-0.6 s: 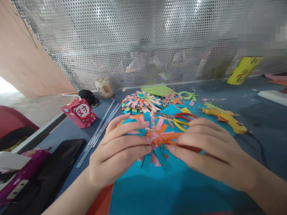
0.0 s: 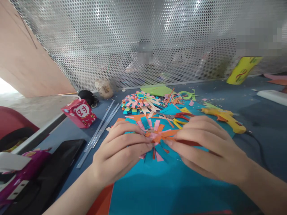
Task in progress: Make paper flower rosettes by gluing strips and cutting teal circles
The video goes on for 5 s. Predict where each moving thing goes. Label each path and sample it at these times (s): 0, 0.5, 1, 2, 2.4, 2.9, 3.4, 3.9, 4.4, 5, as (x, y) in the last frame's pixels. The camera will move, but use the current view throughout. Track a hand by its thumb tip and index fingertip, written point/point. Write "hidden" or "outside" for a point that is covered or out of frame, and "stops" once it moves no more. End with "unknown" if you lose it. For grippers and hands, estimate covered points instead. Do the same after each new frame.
multicolored paper rosette with ribbon tails: (152, 140) (156, 141) (157, 143) (157, 139) (156, 142) (156, 141) (155, 138) (142, 123) (145, 125) (144, 131)
yellow hot glue gun: (225, 117) (225, 117) (225, 117) (225, 117) (225, 117) (225, 117) (225, 117) (225, 117) (220, 110) (212, 99)
left hand: (145, 150)/(157, 148) (155, 140)/(147, 134) (156, 141)/(147, 138) (148, 148)/(157, 146) (141, 156)/(155, 152) (143, 153)/(156, 149) (144, 150)/(153, 145) (135, 131)/(139, 129) (138, 135)/(144, 134) (134, 143)/(141, 141)
right hand: (180, 147)/(169, 148) (171, 133)/(171, 110) (170, 133)/(171, 111) (179, 145)/(171, 140) (193, 158)/(172, 159) (186, 155)/(171, 159) (178, 149)/(170, 146) (201, 107)/(199, 99) unknown

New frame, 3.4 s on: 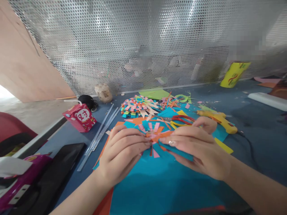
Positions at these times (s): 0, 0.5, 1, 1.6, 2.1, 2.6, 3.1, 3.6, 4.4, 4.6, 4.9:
multicolored paper rosette with ribbon tails: (152, 139) (141, 126) (143, 128) (142, 133) (141, 132) (141, 132) (140, 129) (139, 128) (137, 124) (140, 124) (140, 125)
yellow hot glue gun: (219, 119) (219, 119) (210, 113) (197, 104) (196, 106) (194, 107) (198, 107) (194, 107) (205, 102) (212, 108) (223, 117)
left hand: (142, 150)/(151, 146) (134, 133)/(138, 131) (137, 137)/(143, 135) (133, 144)/(140, 141) (132, 141)/(138, 140) (132, 140)/(139, 138) (132, 137)/(137, 136) (131, 136)/(137, 135) (136, 128)/(133, 126) (136, 125)/(133, 124) (136, 125)/(132, 126)
right hand: (174, 149)/(166, 146) (194, 110)/(192, 103) unknown

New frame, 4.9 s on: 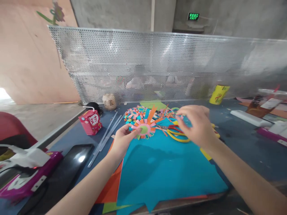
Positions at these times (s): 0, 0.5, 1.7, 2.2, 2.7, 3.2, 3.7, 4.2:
multicolored paper rosette with ribbon tails: (144, 129) (145, 129) (148, 132) stops
left hand: (141, 129)/(137, 130) (142, 131)/(141, 130) (143, 137)/(148, 134) (143, 141)/(148, 138) stops
right hand: (180, 117)/(178, 116) (160, 126)/(157, 121) (162, 134)/(158, 123) (163, 139)/(155, 132) (163, 138)/(157, 131) (163, 137)/(156, 132) (163, 136)/(158, 132) (163, 136)/(155, 130)

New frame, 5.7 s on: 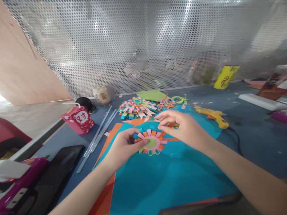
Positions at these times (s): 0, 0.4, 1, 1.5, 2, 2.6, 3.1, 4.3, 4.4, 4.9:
multicolored paper rosette with ribbon tails: (152, 143) (151, 143) (151, 143) (151, 143) (151, 144) (150, 141) (136, 124) (141, 131) (140, 129) (145, 132)
left hand: (151, 140)/(144, 139) (151, 141)/(144, 140) (151, 141)/(145, 139) (150, 141)/(145, 139) (151, 144)/(145, 140) (146, 137)/(141, 138) (134, 128)/(132, 125) (137, 144)/(143, 148) (136, 142)/(142, 146) (139, 147)/(148, 149)
right hand: (161, 127)/(157, 120) (162, 127)/(157, 119) (162, 128)/(157, 119) (162, 128)/(157, 121) (161, 128)/(158, 120) (163, 121)/(159, 119) (171, 114)/(171, 112) (154, 132)/(163, 143) (158, 127)/(163, 136) (155, 128)/(156, 129)

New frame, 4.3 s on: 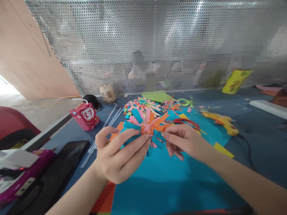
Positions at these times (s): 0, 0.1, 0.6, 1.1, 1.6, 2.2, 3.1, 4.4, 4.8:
multicolored paper rosette with ribbon tails: (147, 130) (146, 129) (151, 132) (149, 130) (140, 125) (137, 127) (136, 127) (137, 126) (141, 131)
left hand: (142, 143)/(148, 148) (141, 142)/(148, 146) (144, 147)/(153, 150) (143, 141)/(151, 143) (138, 122)/(132, 115) (135, 121)/(132, 120) (134, 121)/(131, 120) (135, 121)/(132, 120) (140, 124)/(139, 117)
right hand: (161, 132)/(169, 145) (165, 128)/(169, 138) (161, 129)/(162, 130) (167, 121)/(166, 124) (170, 123)/(169, 126) (180, 177)/(173, 160) unknown

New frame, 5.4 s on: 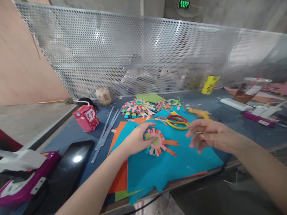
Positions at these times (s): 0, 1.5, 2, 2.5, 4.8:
left hand: (155, 138)/(157, 125) outside/(285, 175) (250, 181)/(250, 147) (203, 144)/(206, 135) (193, 132)/(185, 126)
right hand: (201, 133)/(191, 129) (237, 107)/(234, 110) unknown

